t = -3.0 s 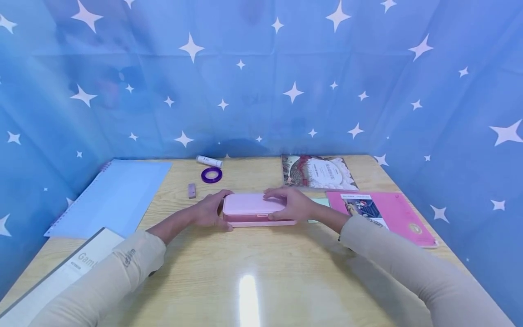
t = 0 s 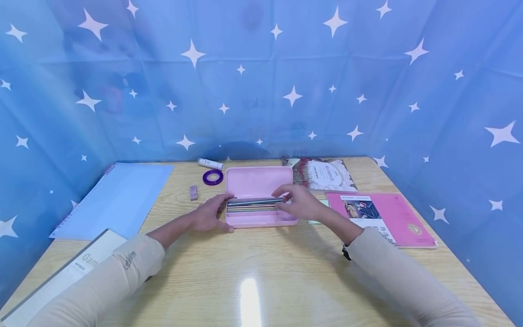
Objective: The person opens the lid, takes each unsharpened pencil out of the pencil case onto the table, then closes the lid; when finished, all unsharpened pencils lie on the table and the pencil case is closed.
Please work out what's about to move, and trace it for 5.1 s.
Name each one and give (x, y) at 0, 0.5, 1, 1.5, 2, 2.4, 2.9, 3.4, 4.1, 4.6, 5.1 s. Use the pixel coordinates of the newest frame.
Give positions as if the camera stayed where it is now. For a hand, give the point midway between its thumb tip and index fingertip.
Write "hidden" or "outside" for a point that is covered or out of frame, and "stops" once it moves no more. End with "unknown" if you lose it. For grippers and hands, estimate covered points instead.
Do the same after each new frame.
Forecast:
red pencil: hidden hidden hidden hidden hidden (258, 202) (260, 199) (264, 216) (265, 234) stops
right hand: (281, 202) (280, 204) (283, 201) (281, 205) (281, 205) (282, 202) (288, 201) (292, 215) (294, 230) (299, 233) (300, 233)

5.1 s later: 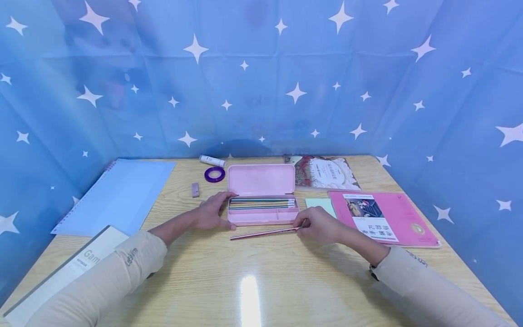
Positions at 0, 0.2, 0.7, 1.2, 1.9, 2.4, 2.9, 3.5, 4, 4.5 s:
right hand: (303, 231) (304, 232) (307, 232) (307, 229) (302, 214) (289, 203) (290, 204) (291, 204) (297, 203) (301, 213)

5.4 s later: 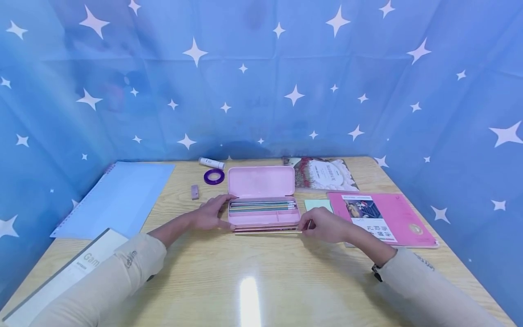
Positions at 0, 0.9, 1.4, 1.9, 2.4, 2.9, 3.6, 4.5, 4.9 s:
right hand: (308, 232) (310, 232) (309, 233) (308, 229) (298, 212) (288, 205) (288, 206) (290, 204) (297, 213)

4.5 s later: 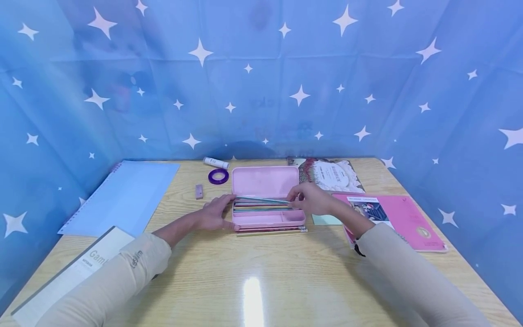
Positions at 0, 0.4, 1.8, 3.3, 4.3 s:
teal pencil: (266, 200) (268, 211) (271, 237) stops
right hand: (294, 205) (301, 214) (305, 234) (311, 234) (307, 222)

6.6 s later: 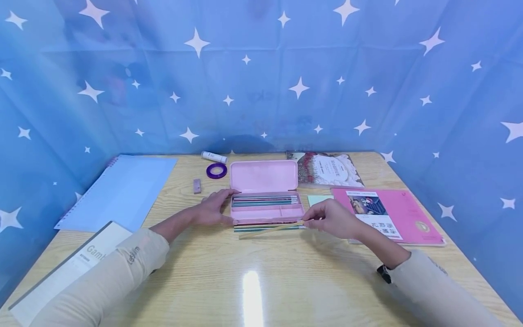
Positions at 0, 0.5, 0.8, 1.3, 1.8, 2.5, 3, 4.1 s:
right hand: (310, 224) (311, 230) (312, 233) (311, 232) (310, 230) (297, 210) (293, 203) (293, 205)

